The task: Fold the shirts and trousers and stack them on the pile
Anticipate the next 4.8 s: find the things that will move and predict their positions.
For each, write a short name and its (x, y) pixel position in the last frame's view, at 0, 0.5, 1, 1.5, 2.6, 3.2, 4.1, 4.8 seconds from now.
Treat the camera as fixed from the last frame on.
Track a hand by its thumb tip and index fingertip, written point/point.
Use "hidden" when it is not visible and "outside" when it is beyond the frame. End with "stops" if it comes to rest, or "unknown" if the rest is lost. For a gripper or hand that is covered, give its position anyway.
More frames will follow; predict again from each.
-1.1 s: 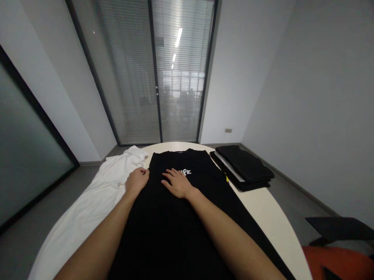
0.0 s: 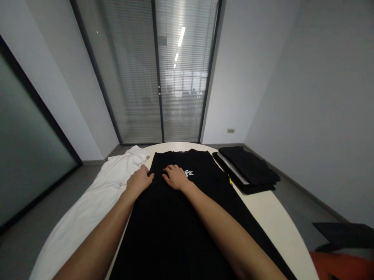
black printed T-shirt: (185, 208) (188, 207) (187, 206) (188, 204) (190, 209) (190, 212) (192, 217) (194, 218)
left hand: (153, 174)/(147, 172) (166, 178)/(164, 176) (168, 184)/(165, 182) (171, 181)/(167, 181) (166, 191)/(164, 189) (157, 210)/(157, 207) (165, 214)/(167, 209) (172, 208)/(170, 208)
right hand: (162, 174)/(163, 171) (169, 167)/(166, 165) (162, 168)/(165, 165) (168, 162)/(169, 156) (169, 172)/(174, 165) (166, 178)/(172, 180) (160, 261)/(154, 251) outside

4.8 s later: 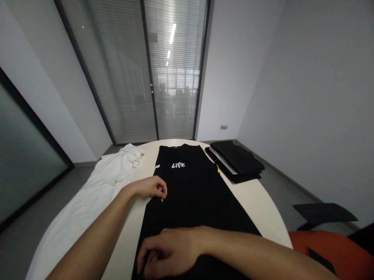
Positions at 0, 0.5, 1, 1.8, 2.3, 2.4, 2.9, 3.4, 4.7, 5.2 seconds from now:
black printed T-shirt: (186, 204) (188, 203) (190, 204) (188, 203) (187, 199) (187, 198) (188, 195) (188, 196) (188, 200) (189, 200)
left hand: (166, 198)/(165, 198) (167, 198)/(170, 197) (173, 194)/(174, 194) (167, 180)/(163, 166) (160, 173)/(156, 163) (161, 174)/(157, 163) (163, 176)/(160, 165) (164, 176)/(159, 166) (173, 182)/(177, 185) (172, 189)/(176, 191)
right hand: (150, 279)/(137, 275) outside outside (173, 222)/(174, 220) (168, 161)/(171, 163) (165, 161)/(169, 164) (167, 157)/(169, 159) (162, 163)/(163, 160) (200, 162)/(202, 159) unknown

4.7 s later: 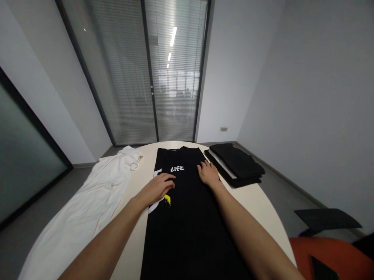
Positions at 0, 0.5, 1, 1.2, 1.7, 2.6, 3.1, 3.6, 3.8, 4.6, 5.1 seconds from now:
left hand: (170, 186)/(175, 189) (169, 194)/(174, 196) (170, 198)/(174, 197) (171, 201)/(176, 201) (176, 218)/(177, 215) (185, 199)/(185, 181) (184, 194)/(180, 175) unknown

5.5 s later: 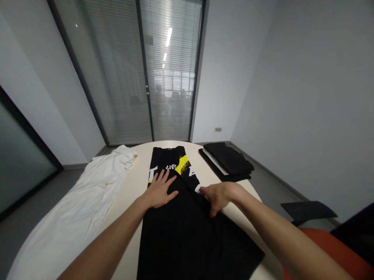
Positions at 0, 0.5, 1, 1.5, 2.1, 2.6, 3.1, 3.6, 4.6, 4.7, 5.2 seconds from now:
left hand: (178, 192)/(176, 176) (176, 193)/(186, 179) (174, 193)/(182, 175) (174, 193)/(182, 177) (174, 193)/(184, 181) (198, 221)/(200, 214) (226, 274)/(229, 275) (191, 198)/(191, 201) (174, 182)/(171, 178) (177, 184)/(174, 182) (182, 200)/(187, 196)
right hand: (215, 219)/(202, 201) (214, 237)/(212, 219) (218, 253)/(209, 244) (203, 247)/(203, 235) (193, 222)/(194, 218) (194, 189)/(190, 188) (194, 188)/(190, 187) (191, 186)/(190, 185) (174, 166)/(171, 166) (177, 167)/(171, 166) (183, 170)/(178, 167)

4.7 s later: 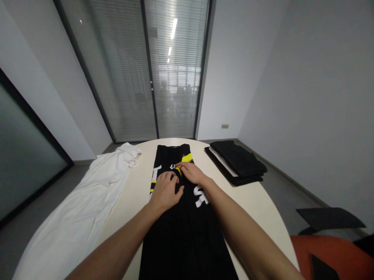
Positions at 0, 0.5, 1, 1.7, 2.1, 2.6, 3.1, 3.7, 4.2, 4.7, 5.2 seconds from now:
left hand: (182, 186)/(179, 184) (187, 204)/(192, 200) (161, 172)/(159, 168) (179, 186)/(180, 182) (189, 207)/(193, 206) (187, 208)/(194, 207) (203, 258)/(208, 256) (176, 210)/(179, 212) (176, 210)/(182, 212) (177, 220)/(180, 220) (175, 219)/(179, 218)
right hand: (182, 167)/(175, 166) (188, 171)/(183, 166) (191, 169)/(186, 164) (184, 171)/(187, 171) (190, 179)/(184, 175) (195, 182)/(190, 175) (191, 189)/(188, 175) (189, 189)/(181, 183) (188, 187)/(183, 187) (181, 177)/(177, 177) (167, 163)/(171, 164)

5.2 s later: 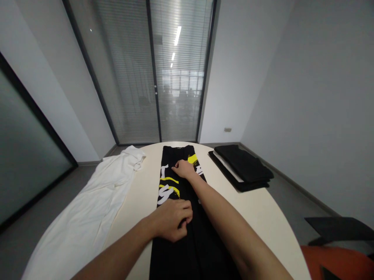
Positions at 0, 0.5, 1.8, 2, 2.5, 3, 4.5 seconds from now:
black printed T-shirt: (185, 205) (186, 206) (189, 212) (189, 212) (187, 211) (188, 212) (187, 208)
left hand: (181, 225)/(186, 224) (186, 225)/(191, 225) outside outside/(213, 277) (185, 201)/(179, 186) (186, 203)/(181, 187) (190, 207)/(189, 193)
right hand: (172, 167)/(176, 168) (177, 168)/(177, 163) (192, 189)/(186, 185) (190, 186)/(187, 186) (191, 188)/(185, 187) (192, 191)/(187, 191) (184, 172)/(181, 170)

